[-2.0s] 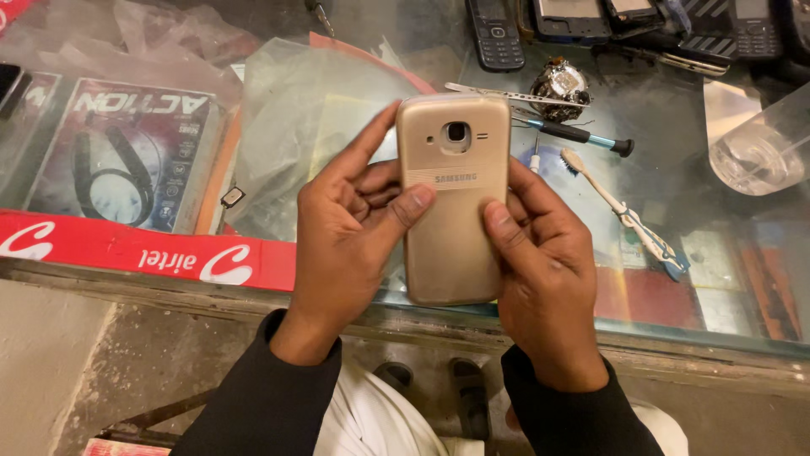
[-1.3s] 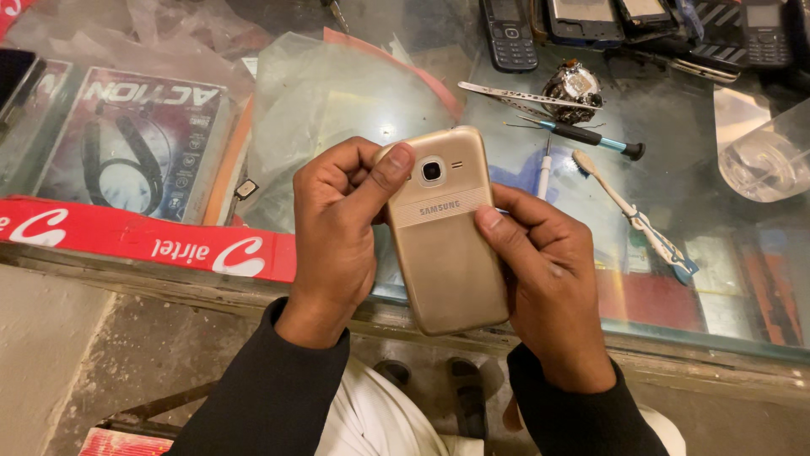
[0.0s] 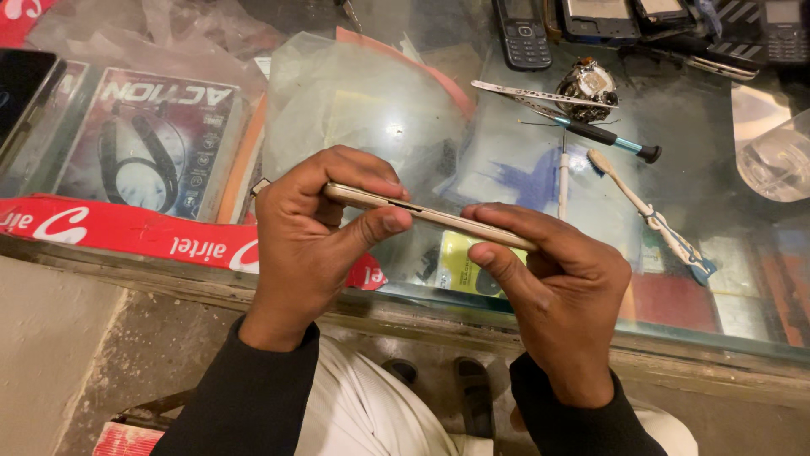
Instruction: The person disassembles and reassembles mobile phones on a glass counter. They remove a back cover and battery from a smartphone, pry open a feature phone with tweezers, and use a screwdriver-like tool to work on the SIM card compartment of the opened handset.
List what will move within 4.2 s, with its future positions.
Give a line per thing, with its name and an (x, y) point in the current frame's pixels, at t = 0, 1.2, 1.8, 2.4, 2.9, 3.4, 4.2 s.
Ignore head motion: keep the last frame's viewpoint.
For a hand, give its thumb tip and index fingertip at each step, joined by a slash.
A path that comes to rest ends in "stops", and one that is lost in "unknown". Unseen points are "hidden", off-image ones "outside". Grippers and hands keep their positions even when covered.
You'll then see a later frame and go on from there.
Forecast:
gold Samsung smartphone: (430, 217) (448, 216) (450, 208) (446, 211) (463, 203) (458, 203) (441, 201)
left hand: (408, 221)/(386, 202) (419, 228)/(400, 194) (398, 190)/(387, 158) (399, 202)/(381, 165) (376, 171)/(387, 139) (360, 151)/(389, 120) (380, 172)/(376, 115)
right hand: (483, 243)/(492, 209) (508, 235)/(509, 211) (518, 229)/(528, 193) (496, 243)/(515, 203) (508, 233)/(530, 215) (494, 247)/(510, 225) (470, 267)/(531, 158)

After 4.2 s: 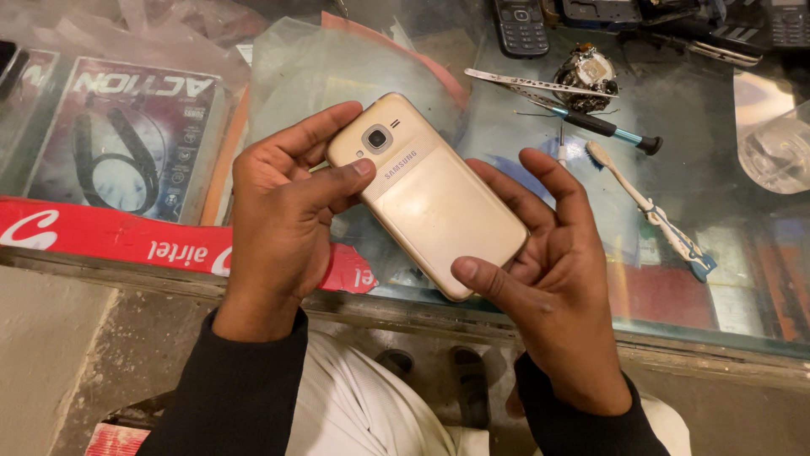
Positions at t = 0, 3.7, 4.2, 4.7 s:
black keypad phone: (520, 23) hidden (355, 40) (390, 57)

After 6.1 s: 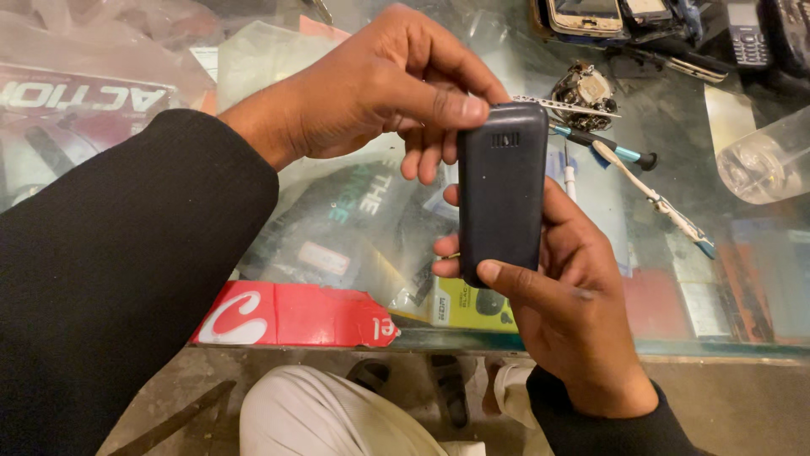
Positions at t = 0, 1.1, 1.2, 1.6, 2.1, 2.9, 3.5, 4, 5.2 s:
black keypad phone: (502, 193) (475, 179) (460, 183) (458, 180) (443, 104) (421, 100) (443, 114) (429, 108) (432, 114)
black phone back cover: (502, 193) (487, 180) (471, 184) (465, 181) (454, 105) (428, 100) (455, 115) (441, 108) (442, 114)
metal tweezers: (563, 108) (563, 108) (563, 108) (563, 108) (563, 108) (563, 108) (516, 78) (440, 308) hidden
left hand: (480, 127)/(509, 113) (487, 147)/(490, 128) (479, 152)/(485, 133) (468, 160)/(484, 126) (431, 38)/(425, 56) (415, 57)/(430, 52) (447, 87)/(445, 59) (435, 73)/(425, 50) (434, 84)/(433, 60)
right hand: (486, 263)/(488, 172) (451, 268)/(480, 195) (490, 275)/(511, 221) (664, 233)/(687, 198) (477, 349)/(489, 299) (412, 279)/(449, 185) (530, 91)/(543, 80) (418, 264)/(407, 210) unknown

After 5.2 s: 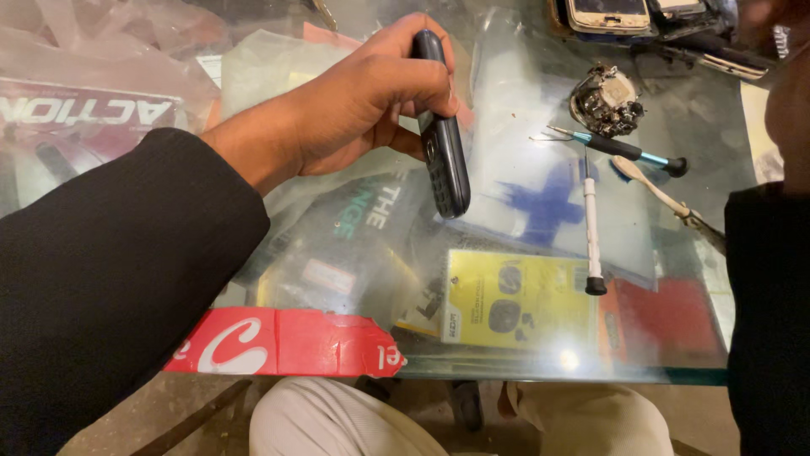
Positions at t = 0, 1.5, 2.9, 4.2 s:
black keypad phone: (440, 124) (468, 183) (447, 202) (425, 232)
black phone back cover: (452, 124) (481, 181) (504, 185) (509, 151)
Motorola phone battery: hidden hidden (452, 219) (425, 243)
metal tweezers: hidden (582, 388) (634, 367) (647, 254)
left hand: (443, 94)/(442, 67) (485, 194)/(479, 131) (427, 201)/(504, 116) (405, 233)/(482, 172)

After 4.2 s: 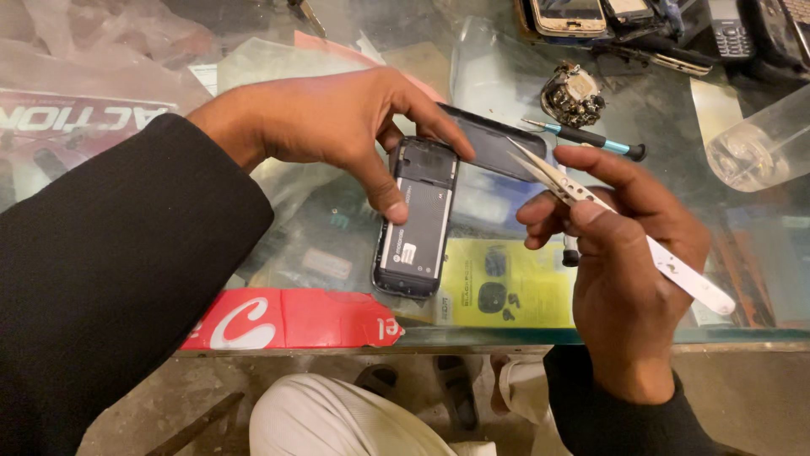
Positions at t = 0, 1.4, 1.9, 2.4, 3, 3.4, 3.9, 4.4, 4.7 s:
black keypad phone: (415, 218) (441, 248) (443, 249) (446, 250) (445, 254) (448, 255) (446, 245) (455, 215) (456, 215)
Motorola phone battery: (415, 228) (445, 265) (446, 264) (450, 263) (448, 269) (456, 268) (450, 262) (456, 245) (457, 246)
metal tweezers: (614, 223) (570, 236) (591, 210) (599, 209) (609, 176) (615, 291) (629, 255) (623, 215) (633, 218)
left hand: (396, 219)/(464, 160) (398, 259)/(477, 184) (399, 256)/(477, 182) (404, 257)/(471, 183) (406, 261)/(476, 195) (415, 257)/(462, 201) (409, 251)/(476, 185) (425, 230)/(507, 154) (426, 229)/(508, 152)
right hand: (588, 209)/(556, 168) (528, 238)/(539, 196) (552, 213)/(594, 196) (531, 207)/(564, 194) (571, 184)/(583, 170) (559, 277)/(617, 259) (602, 264)/(615, 230) (594, 214)/(589, 211) (608, 217)/(579, 207)

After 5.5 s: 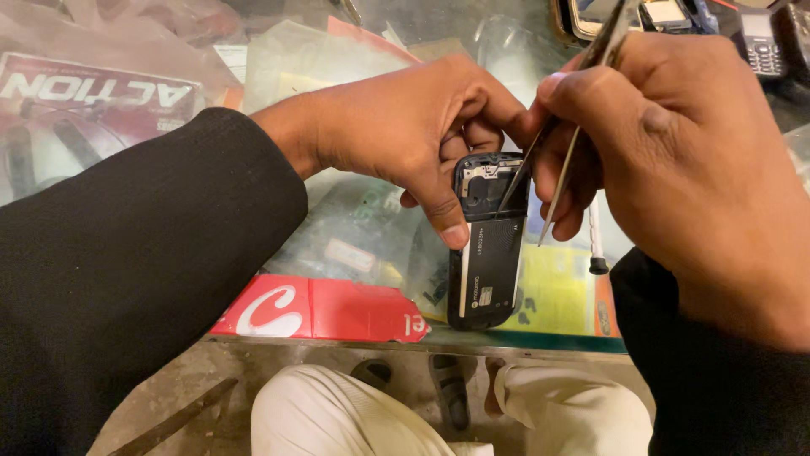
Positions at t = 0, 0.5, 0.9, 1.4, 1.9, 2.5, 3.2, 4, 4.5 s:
black keypad phone: (487, 241) (482, 243) (476, 231) (466, 234) (473, 235) (474, 252) stops
Motorola phone battery: (490, 269) (501, 272) (483, 238) (477, 236) (552, 224) (528, 222) stops
metal tweezers: (582, 101) (558, 89) (654, 61) (516, 274) (637, 245) (635, 282) (580, 242) stops
left hand: (454, 245)/(538, 182) (448, 238)/(519, 179) (441, 217)/(503, 175) (454, 209)/(495, 168) (453, 212)/(485, 164) (446, 217)/(482, 179) (310, 172)/(331, 161) (505, 414)/(489, 421) (425, 440)/(417, 450)
right hand: (560, 78)/(543, 140) (539, 79)/(527, 134) (679, 16)/(637, 73) (494, 237)/(500, 217) (562, 208)/(569, 179) (612, 247)/(588, 217) (657, 342)/(652, 290) (630, 305)/(627, 265) (628, 310)/(631, 269)

